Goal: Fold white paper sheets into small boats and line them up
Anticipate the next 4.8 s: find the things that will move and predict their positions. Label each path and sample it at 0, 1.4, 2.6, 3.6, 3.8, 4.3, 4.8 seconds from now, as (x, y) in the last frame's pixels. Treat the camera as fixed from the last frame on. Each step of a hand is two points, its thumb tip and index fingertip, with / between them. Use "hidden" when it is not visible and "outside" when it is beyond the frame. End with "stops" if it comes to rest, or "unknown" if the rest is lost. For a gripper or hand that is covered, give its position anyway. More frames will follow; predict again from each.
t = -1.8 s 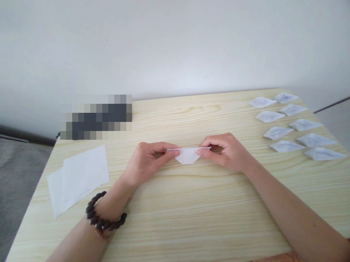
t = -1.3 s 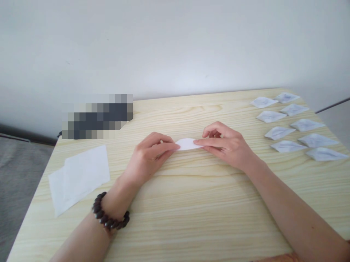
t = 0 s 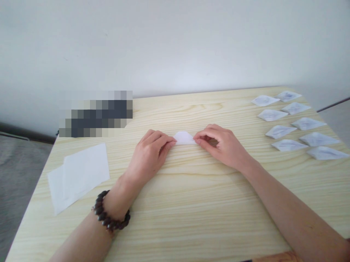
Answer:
folded white paper boat: (184, 138) (183, 138) (184, 138) (183, 138) (183, 140) (184, 145) (185, 147)
left hand: (174, 143)/(175, 143) (169, 140)/(173, 141) (170, 141)/(173, 139) (179, 149)/(180, 142) (178, 146)/(179, 143) (178, 144)/(178, 144) (172, 139)/(160, 153)
right hand: (197, 140)/(194, 142) (204, 141)/(191, 148) (201, 144)/(193, 148) (197, 142)/(192, 143) (194, 147)/(191, 142) (192, 143)/(190, 144) (198, 141)/(197, 142)

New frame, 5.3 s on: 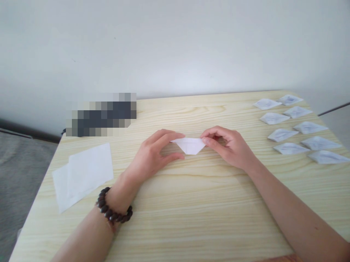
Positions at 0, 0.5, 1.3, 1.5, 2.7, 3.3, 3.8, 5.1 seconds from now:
folded white paper boat: (190, 146) (187, 142) (187, 143) (188, 144) (186, 151) (181, 160) (178, 161) (174, 152)
left hand: (183, 152)/(183, 139) (179, 146)/(181, 140) (180, 147)/(183, 145) (180, 149)/(183, 148) (185, 163)/(190, 143) (189, 159)/(186, 159) (187, 158)/(190, 155) (184, 154)/(192, 151)
right hand: (203, 140)/(201, 141) (201, 145)/(200, 145) (201, 148)/(200, 146) (202, 145)/(201, 144) (200, 147)/(203, 136) (198, 151)/(197, 147) (195, 153)/(192, 150) (194, 152)/(197, 150)

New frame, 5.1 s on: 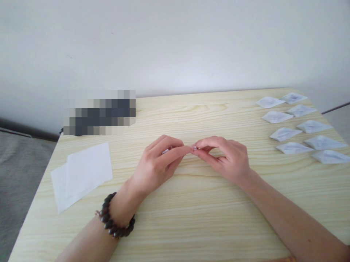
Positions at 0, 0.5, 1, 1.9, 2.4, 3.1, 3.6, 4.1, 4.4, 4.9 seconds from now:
folded white paper boat: (174, 151) (178, 154) (185, 141) (177, 158) (175, 171) (174, 162) (175, 165) (190, 145) (190, 152) (199, 153)
left hand: (184, 154)/(192, 151) (186, 155)/(190, 150) (175, 145)/(180, 138) (190, 158)/(191, 161) (188, 158)/(190, 162) (187, 160)/(187, 166) (188, 164)/(189, 167) (184, 154)/(182, 147) (185, 155)/(182, 149) (183, 153)/(184, 153)
right hand: (195, 151)/(197, 150) (196, 149)/(198, 148) (204, 141)/(203, 137) (194, 154)/(194, 144) (192, 160)/(190, 160) (196, 164)/(195, 163) (196, 166)/(197, 169) (213, 146)/(212, 148) (200, 157)/(199, 156) (198, 157)/(197, 156)

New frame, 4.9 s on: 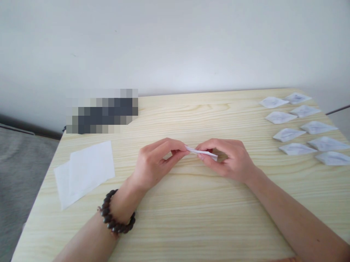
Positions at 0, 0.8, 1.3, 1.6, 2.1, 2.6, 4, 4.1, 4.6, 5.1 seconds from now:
folded white paper boat: (201, 152) (203, 152) (203, 152) (203, 149) (202, 149) (208, 150) (197, 156) (196, 156) (193, 151) (190, 147)
left hand: (185, 152)/(187, 152) (187, 152)/(189, 151) (186, 149)/(185, 148) (187, 150)/(185, 150) (188, 144)/(188, 148) (191, 154)/(192, 153) (189, 151)/(188, 137) (189, 151)/(190, 144) (187, 149)/(187, 139) (187, 148)/(185, 140)
right hand: (201, 157)/(199, 155) (200, 156)/(199, 155) (200, 154)/(200, 155) (200, 153)/(199, 144) (203, 150)/(199, 146) (201, 151)/(199, 149) (197, 150)/(202, 143) (198, 149)/(202, 146) (194, 159)/(197, 148) (197, 154)/(196, 148)

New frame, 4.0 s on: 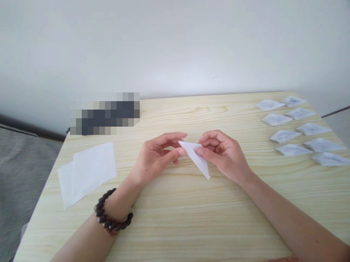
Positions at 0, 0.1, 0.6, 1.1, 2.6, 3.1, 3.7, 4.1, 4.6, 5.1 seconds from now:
folded white paper boat: (196, 156) (195, 156) (192, 151) (189, 148) (192, 151) (187, 153) (187, 153) (186, 149) (188, 154) (189, 158)
left hand: (188, 152)/(188, 138) (188, 152)/(189, 145) (186, 149)/(186, 140) (186, 149)/(185, 141) (187, 153)/(190, 144) (180, 150)/(185, 138) (182, 150)/(185, 143) (186, 147)/(185, 140) (184, 155)/(187, 151) (189, 156)/(189, 148)
right hand: (196, 151)/(201, 144) (197, 149)/(200, 147) (193, 159)/(195, 149) (196, 154)/(195, 149) (193, 147)/(196, 151) (191, 150)/(194, 157) (191, 152)/(191, 150) (196, 150)/(187, 143) (197, 152)/(188, 143) (196, 155)/(186, 151)

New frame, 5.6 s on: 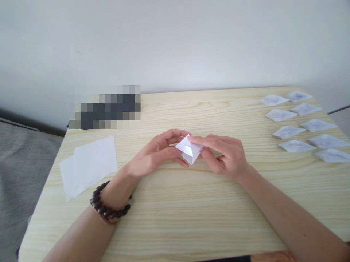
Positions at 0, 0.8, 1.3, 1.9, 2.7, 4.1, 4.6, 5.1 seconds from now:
left hand: (183, 151)/(192, 137) (190, 145)/(188, 136) (191, 143)/(190, 137) (194, 147)/(191, 142) (191, 142)/(189, 143) (192, 147)/(191, 139) stops
right hand: (203, 148)/(187, 142) (199, 151)/(192, 139) (199, 147)/(197, 140) (198, 143)/(200, 143) (199, 153)/(195, 147) (197, 145)/(195, 145) stops

